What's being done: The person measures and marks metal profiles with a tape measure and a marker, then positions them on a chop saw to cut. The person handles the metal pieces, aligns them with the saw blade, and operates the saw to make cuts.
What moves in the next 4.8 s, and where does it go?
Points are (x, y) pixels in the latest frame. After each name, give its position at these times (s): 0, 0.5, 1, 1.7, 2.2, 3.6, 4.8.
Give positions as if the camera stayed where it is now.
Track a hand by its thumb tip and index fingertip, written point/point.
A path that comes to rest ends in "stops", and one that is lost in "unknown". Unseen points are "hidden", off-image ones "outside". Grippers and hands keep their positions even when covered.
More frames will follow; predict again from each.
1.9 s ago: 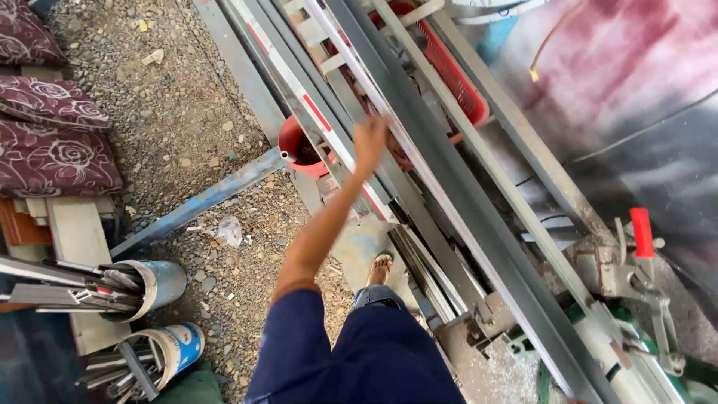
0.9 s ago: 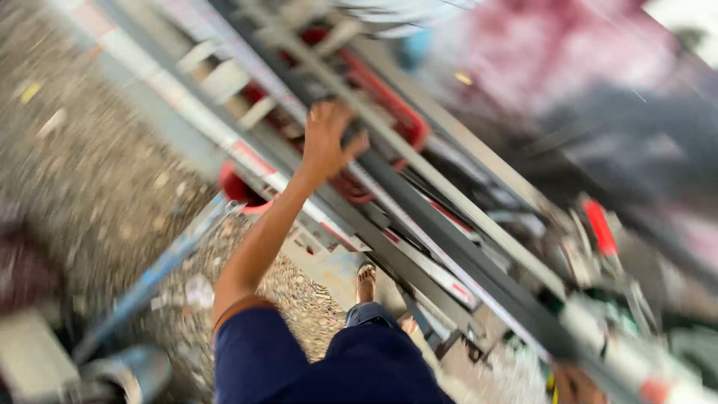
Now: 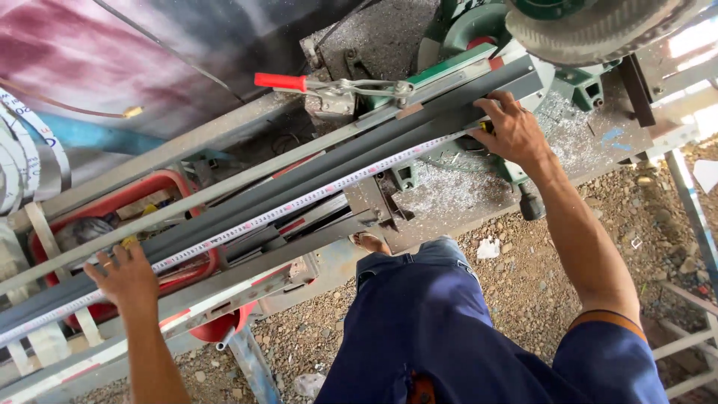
long dark gray metal profile: (303, 183) (302, 184) (331, 169) (334, 172) (331, 167) (313, 177) (462, 108)
yellow and black tape measure: (480, 131) (473, 111) (667, 175) (568, 142) stops
left hand: (144, 262)/(132, 243) (417, 144)/(408, 131) (417, 128)/(413, 127) (410, 130)/(406, 129) (417, 123)/(416, 123) (403, 129)/(403, 125) (387, 132)/(370, 124)
right hand: (470, 133)/(474, 105) (476, 112)/(476, 95) (660, 183)/(672, 154) (568, 137)/(604, 113) outside (631, 337)/(601, 333) (585, 268)/(577, 274)

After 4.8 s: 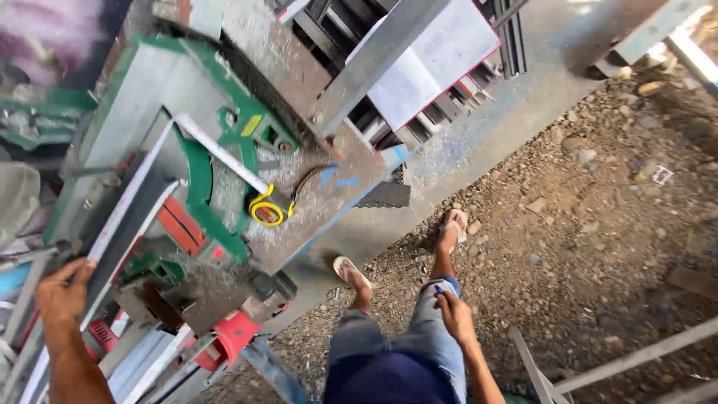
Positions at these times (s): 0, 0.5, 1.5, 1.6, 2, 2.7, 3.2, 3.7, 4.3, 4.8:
long dark gray metal profile: (118, 230) (119, 237) (71, 307) (67, 310) (75, 310) (59, 298) (51, 305) (41, 310) (43, 301) (44, 299)
blue and silver marker: (441, 294) (448, 270) (280, 233) (272, 228) (251, 261) (117, 248) (110, 246) (97, 247) (95, 254) (85, 258)
left hand: (94, 260)/(84, 256) (92, 260)/(86, 257) (106, 253)/(107, 253) (110, 250)/(111, 249) (115, 247)/(122, 248) (80, 252)/(83, 253) (65, 270)/(78, 267) (53, 274)/(68, 272) (59, 268)/(72, 267) (60, 267)/(73, 265)
right hand: (438, 296)/(435, 303) (450, 273)/(447, 281) (277, 243)/(287, 238) (273, 237)/(281, 227) (253, 271)/(247, 240) (109, 236)/(104, 238) (104, 235)/(94, 237) (83, 248)/(90, 247) (83, 246)/(94, 248) (76, 250)/(85, 252)

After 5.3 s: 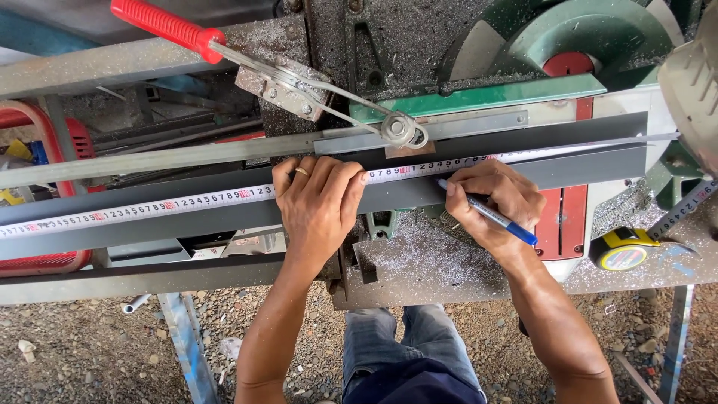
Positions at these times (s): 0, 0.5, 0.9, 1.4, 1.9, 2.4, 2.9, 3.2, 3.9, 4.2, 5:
long dark gray metal profile: (269, 198) (268, 197) (268, 197) (268, 196) (263, 187) (210, 188) (196, 186) (180, 188) (235, 178) stops
yellow and black tape measure: (623, 250) (623, 250) (623, 250) (623, 250) (623, 250) (613, 248) (645, 307) (619, 308) hidden hidden (452, 380)
blue and silver marker: (490, 213) (491, 214) (487, 217) (484, 216) (716, 340) hidden hidden hidden hidden hidden outside
left hand: (364, 173)/(359, 175) (364, 173)/(359, 175) (364, 173)/(359, 175) (365, 172)/(359, 175) (366, 177)/(357, 178) (360, 189)/(356, 189) (361, 188)/(358, 185) (366, 190)/(361, 188) (418, 181)/(421, 172) (341, 319)/(319, 307) (222, 396)/outside
right hand: (446, 178)/(458, 190) (445, 178)/(457, 191) (445, 179)/(455, 193) (445, 180)/(453, 195) outside (588, 244)/(669, 250) (717, 313)/(648, 287) (667, 298)/(617, 293) unknown

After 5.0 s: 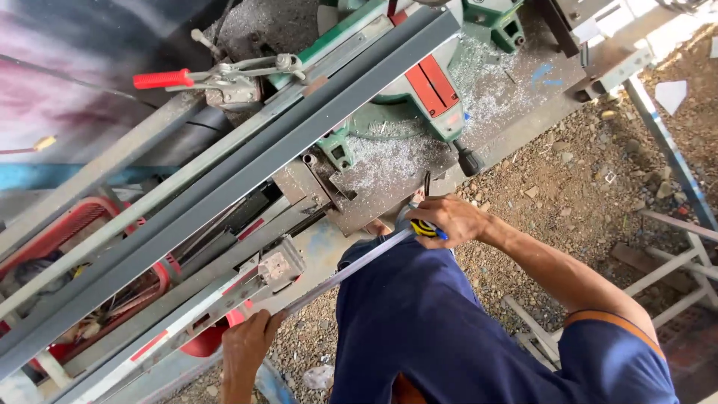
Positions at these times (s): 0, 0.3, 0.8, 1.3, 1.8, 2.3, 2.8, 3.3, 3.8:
yellow and black tape measure: (425, 228) (432, 226) (395, 200) (377, 178) stops
blue and silver marker: (438, 233) (445, 230) (406, 205) (502, 206) (591, 122) (587, 114) (567, 109) (495, 87) hidden
blue marker cap: (467, 116) (467, 116) (467, 116) (486, 119) (509, 122) (537, 127) (507, 109) (482, 95) hidden
left hand: (283, 317)/(267, 330) (299, 299)/(278, 312) (385, 197)/(381, 182) (474, 127)/(469, 127) (484, 126)/(484, 124) (541, 132)/(547, 119) (544, 106)/(546, 136) (298, 176)/(271, 165) (308, 150)/(284, 136)
right hand: (418, 239)/(408, 218) (426, 236)/(412, 214) (390, 206)/(386, 184) (487, 194)/(468, 189) (598, 115)/(581, 117) (589, 106)/(571, 115) (558, 104)/(541, 114) (506, 75)/(503, 77) (443, 46)/(443, 15)

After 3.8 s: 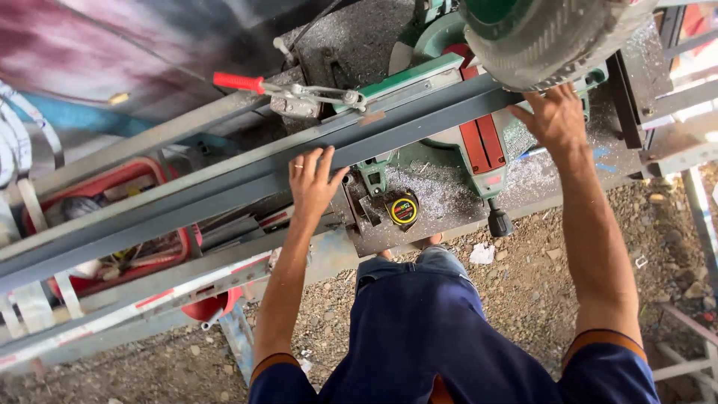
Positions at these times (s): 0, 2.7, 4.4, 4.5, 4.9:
long dark gray metal profile: (280, 174) (310, 160) outside stops
green chop saw head with blade guard: (550, 39) hidden (510, 111) hidden hidden
left hand: (349, 167)/(331, 150) (429, 119)/(428, 103) (413, 184)/(409, 175) (387, 211)/(379, 200) (222, 331)/(211, 326)

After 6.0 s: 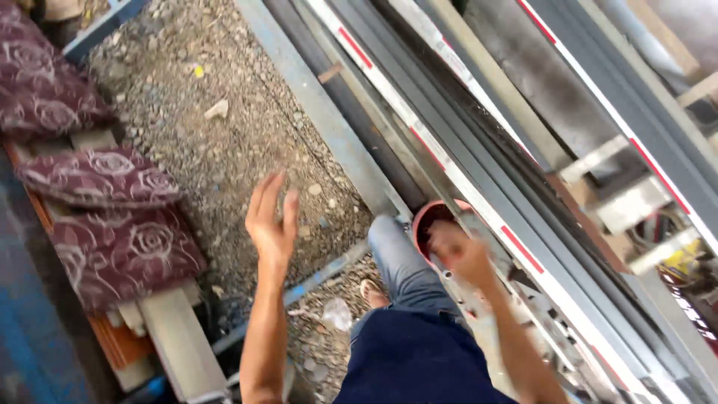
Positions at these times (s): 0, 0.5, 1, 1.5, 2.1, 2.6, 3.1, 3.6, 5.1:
left hand: (293, 191)/(285, 171) outside outside outside outside outside outside outside outside
right hand: (437, 237)/(439, 228) outside outside outside outside outside outside outside outside

